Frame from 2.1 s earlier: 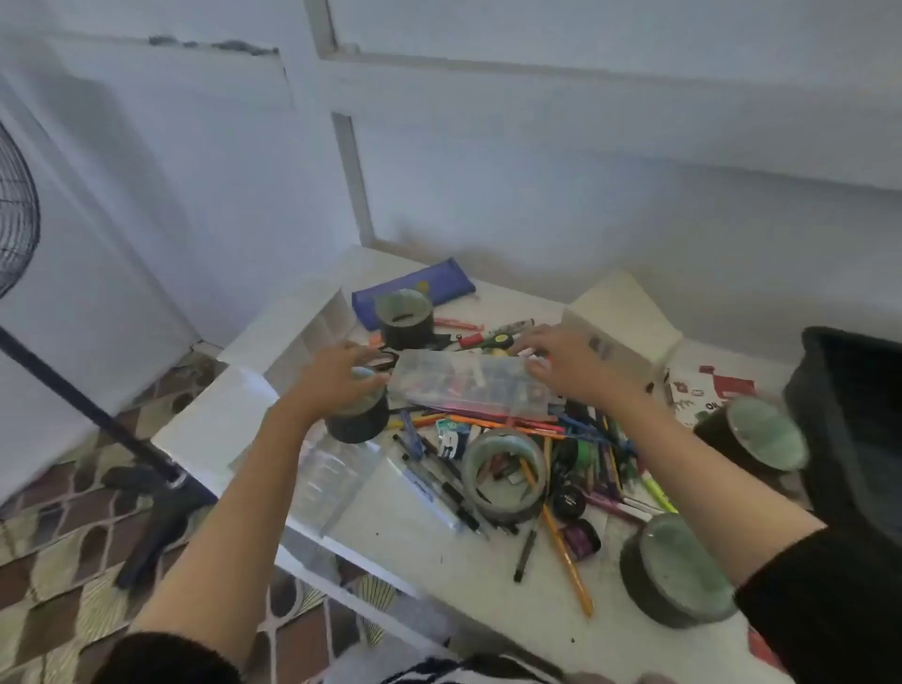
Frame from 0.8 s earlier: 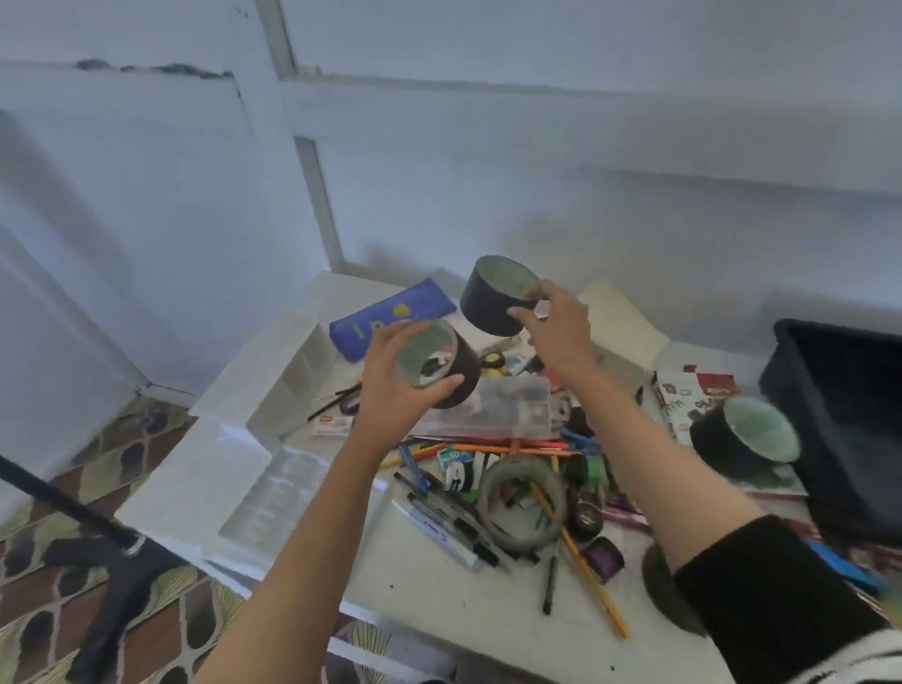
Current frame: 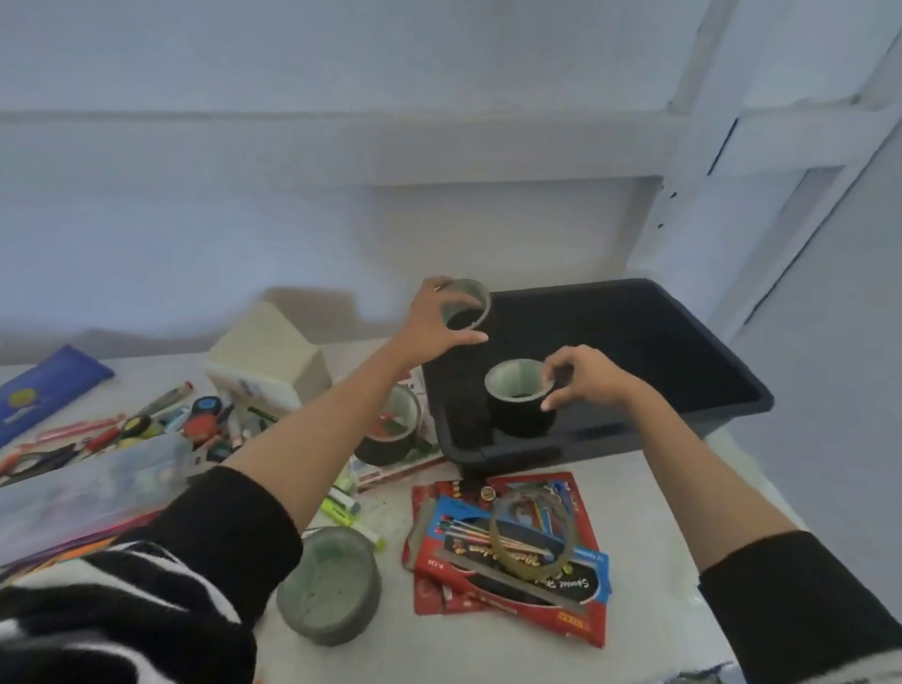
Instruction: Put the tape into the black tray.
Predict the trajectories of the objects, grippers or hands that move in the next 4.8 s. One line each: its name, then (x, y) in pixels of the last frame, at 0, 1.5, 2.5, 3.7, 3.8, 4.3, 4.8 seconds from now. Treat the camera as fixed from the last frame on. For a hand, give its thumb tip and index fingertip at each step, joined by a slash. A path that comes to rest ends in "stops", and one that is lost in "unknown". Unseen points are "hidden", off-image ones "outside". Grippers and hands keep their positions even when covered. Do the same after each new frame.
wide dark tape roll: (464, 305) (462, 341) stops
wide dark tape roll: (520, 395) hidden (478, 389) stops
wide dark tape roll: (388, 424) (388, 424) (338, 425) (558, 394) (545, 391) (534, 389) (540, 385)
wide dark tape roll: (105, 606) (105, 606) (99, 597) (531, 320) (529, 325) (526, 337) (523, 337)
left hand: (486, 337)/(479, 308) (340, 401)/(373, 381) (127, 633)/(92, 512) (546, 349)/(532, 301) (540, 354)/(528, 309) (509, 360)/(509, 340) (474, 372)/(484, 350)
right hand: (542, 407)/(545, 389) (434, 380)/(429, 370) (319, 477)/(320, 444) (595, 411)/(587, 397) (584, 404)/(575, 396) (577, 387)/(563, 392) (569, 387)/(541, 381)

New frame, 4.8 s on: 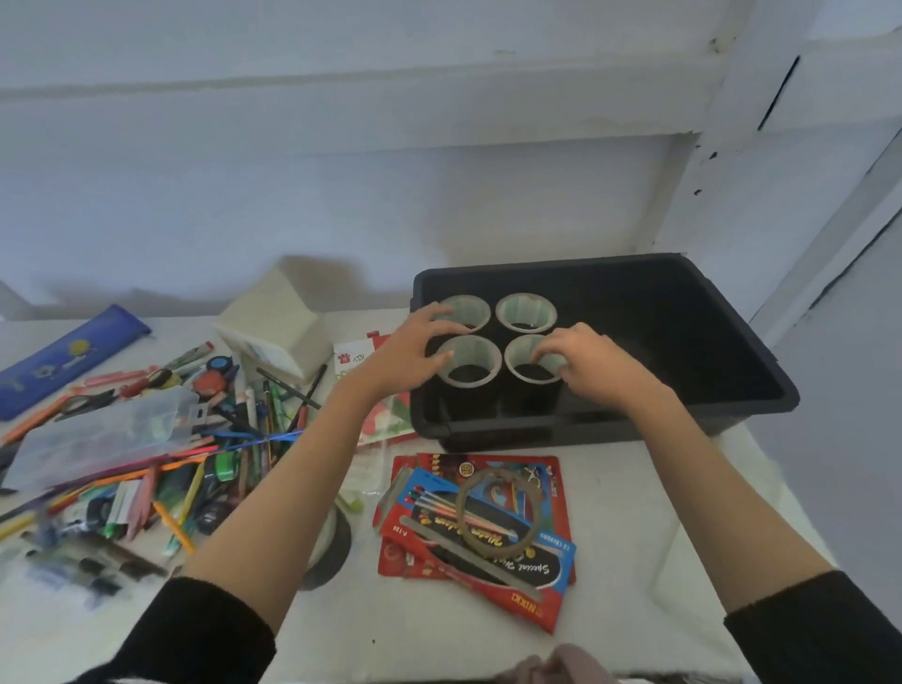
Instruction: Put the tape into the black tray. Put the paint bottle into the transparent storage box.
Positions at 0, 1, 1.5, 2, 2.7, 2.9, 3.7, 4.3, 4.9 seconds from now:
wide dark tape roll: (327, 546) (306, 535) (364, 430) (576, 288) (587, 307) stops
thin yellow tape roll: (499, 511) (497, 513) (508, 462) (637, 364) (591, 372) (590, 374) (599, 372) stops
transparent storage box: (103, 439) (103, 439) (103, 439) (103, 439) (103, 439) (103, 439) (103, 439) (133, 426) (116, 393)
left hand: (454, 348)/(469, 326) (304, 585)/(291, 563) (372, 454)/(328, 468) (590, 314)/(563, 311) (576, 334)/(568, 324) (568, 329)/(569, 322) (388, 355)/(402, 344) (107, 465)/(94, 400) (82, 446)/(55, 368)
right hand: (559, 369)/(530, 361) (486, 546)/(494, 526) (533, 486)/(525, 483) (656, 384)/(650, 377) (617, 394)/(608, 380) (615, 398)/(601, 378) (450, 366)/(441, 362) (256, 504)/(239, 484) (255, 534)/(263, 505)

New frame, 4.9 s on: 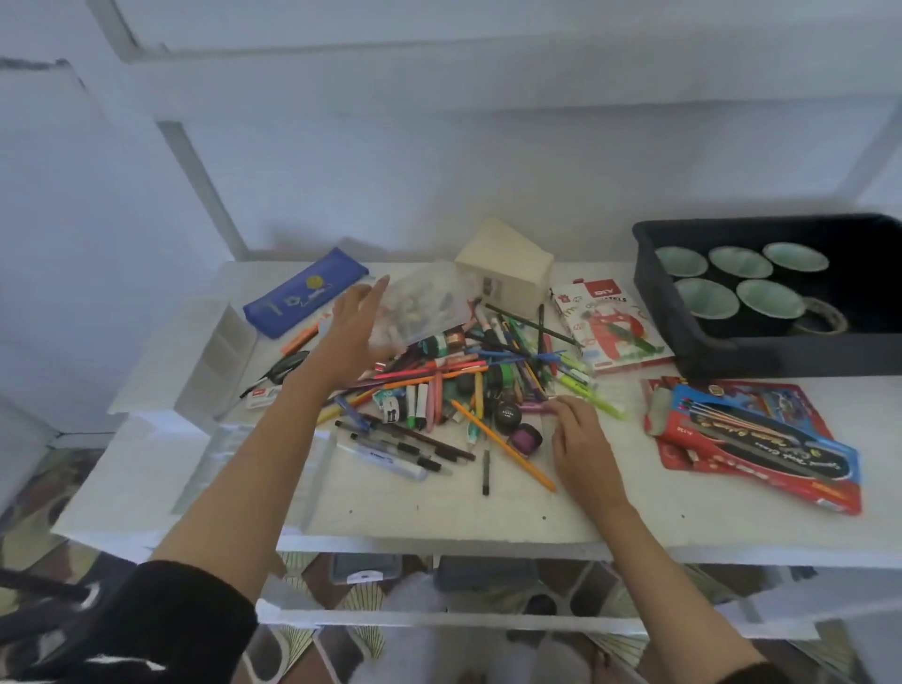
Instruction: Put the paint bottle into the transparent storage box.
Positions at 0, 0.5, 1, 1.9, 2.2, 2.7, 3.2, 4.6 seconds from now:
transparent storage box: (409, 307) (361, 341) (404, 484) (454, 491) stops
purple paint bottle: (526, 439) (526, 439) (526, 439) (530, 436) (537, 435) (546, 507) (534, 510) (534, 510)
black paint bottle: (507, 417) (507, 417) (507, 417) (507, 417) (507, 417) (507, 417) (507, 417) (539, 484)
left hand: (400, 346)/(384, 277) (381, 396)/(368, 377) (367, 516)/(322, 436) (415, 532)/(391, 450) (441, 534)/(412, 440) (445, 525)/(416, 442) stops
right hand: (562, 423)/(547, 406) (426, 426)/(441, 334) (465, 535)/(435, 446) (518, 439)/(526, 417) (521, 442)/(531, 422) (539, 515)/(527, 504) (528, 464)/(525, 466) (542, 487)/(520, 469)

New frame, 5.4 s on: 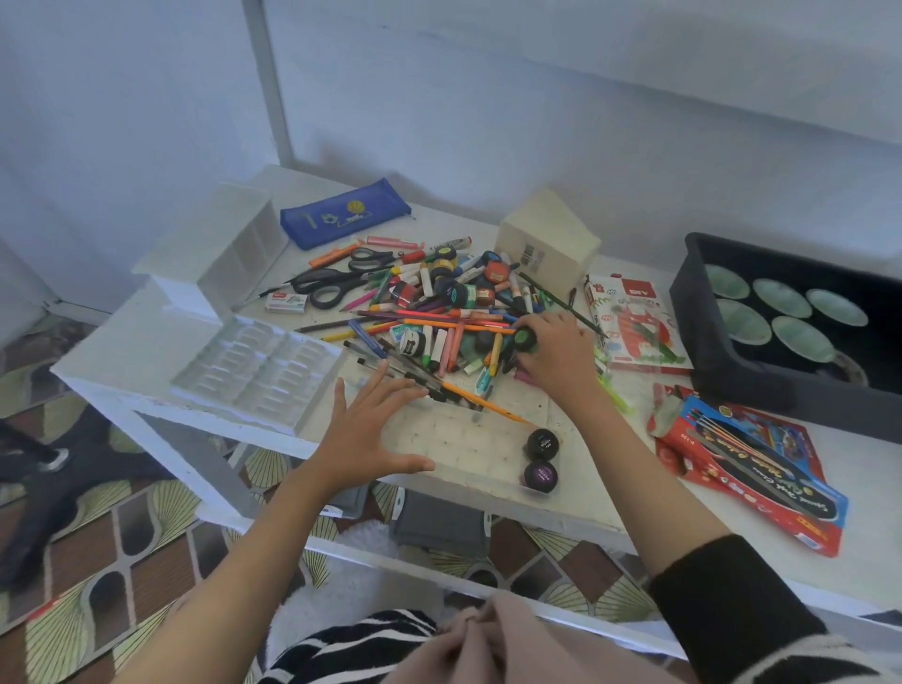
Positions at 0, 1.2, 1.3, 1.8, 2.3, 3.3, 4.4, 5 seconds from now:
green paint bottle: (524, 338) (483, 459) stops
white paint bottle: (410, 341) (410, 341) (410, 341) (418, 346) (494, 420) (488, 430) stops
brown paint bottle: (483, 296) (483, 296) (483, 296) (483, 296) (483, 296) (488, 295) (450, 432) (451, 452)
left hand: (438, 462)/(428, 386) (406, 455)/(389, 364) (404, 453)/(379, 359) (404, 452)/(374, 365) stops
right hand: (522, 352)/(519, 324) (434, 373)/(426, 362) (418, 354)/(407, 328) (408, 367)/(401, 332) (488, 442)/(468, 421) (494, 304)/(485, 274) (445, 444)/(426, 434) (436, 422)/(429, 413)

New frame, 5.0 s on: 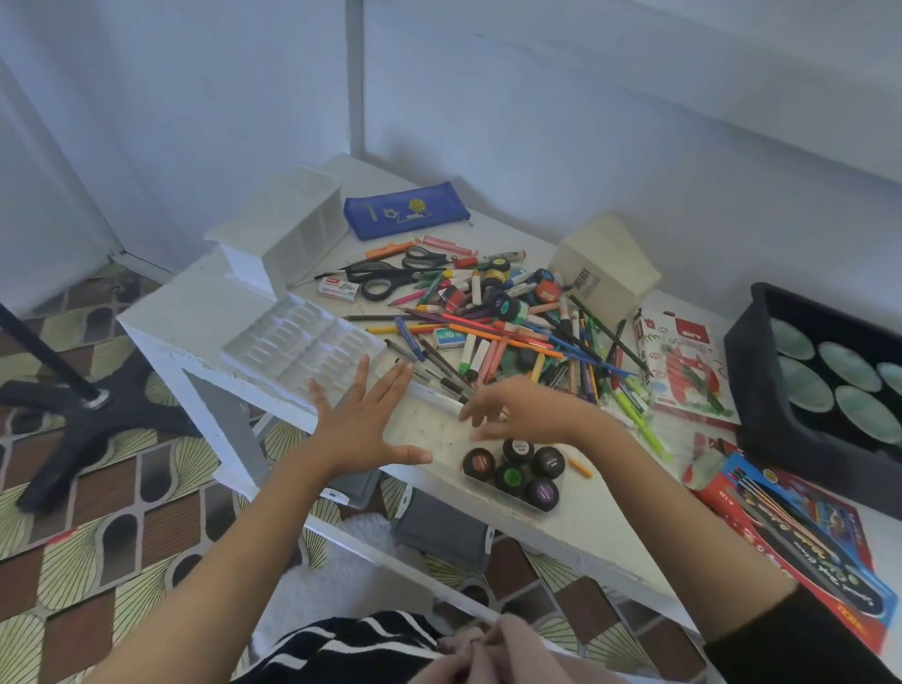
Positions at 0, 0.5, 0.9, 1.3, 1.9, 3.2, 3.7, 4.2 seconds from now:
teal paint bottle: (507, 309) (509, 306) (497, 346) (492, 423) (508, 434) (536, 429) stops
orange paint bottle: (547, 292) (547, 292) (547, 292) (547, 292) (547, 292) (526, 347) (472, 447) (481, 443)
left hand: (434, 458)/(413, 361) (433, 457)/(412, 360) (437, 455)/(411, 360) (426, 452)/(397, 363) (421, 460)/(399, 369) stops
right hand: (469, 432)/(462, 421) (503, 322)/(510, 290) (488, 352)/(489, 339) (483, 434)/(461, 414) (484, 446)/(469, 416) (506, 362)/(497, 333) (446, 450)/(434, 434) (495, 311)/(480, 303)

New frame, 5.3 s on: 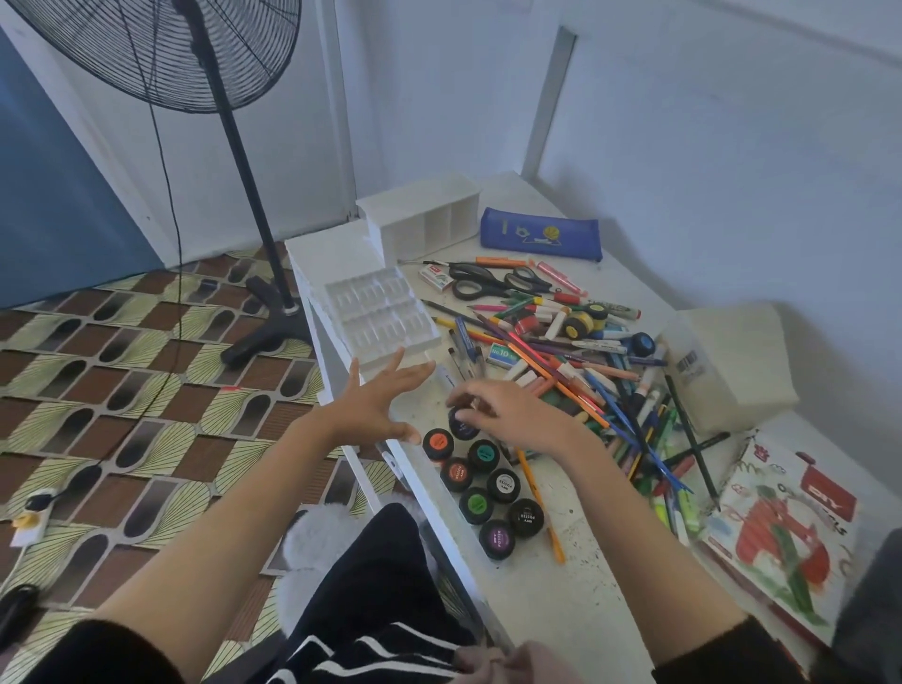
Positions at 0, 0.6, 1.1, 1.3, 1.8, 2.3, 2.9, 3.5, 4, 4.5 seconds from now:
red paint bottle: (527, 326) (527, 326) (527, 328) (527, 328) (435, 397) (422, 420) stops
blue paint bottle: (640, 344) (640, 344) (640, 344) (640, 344) (640, 344) (640, 344) (636, 335) (633, 326) (466, 378) (448, 406)
left hand: (426, 435)/(435, 361) (427, 434)/(434, 361) (428, 436)/(431, 361) (433, 437)/(431, 361) (428, 439)/(411, 352) (422, 433)/(409, 353) (425, 442)/(413, 355) stops
right hand: (455, 411)/(446, 405) (488, 369)/(478, 363) (521, 339)/(506, 310) (524, 334)/(520, 312) (422, 421)/(419, 387) (419, 407)/(407, 395) (635, 339)/(630, 323) (637, 327)/(634, 306) (465, 380)/(449, 359) (443, 409)/(423, 384)

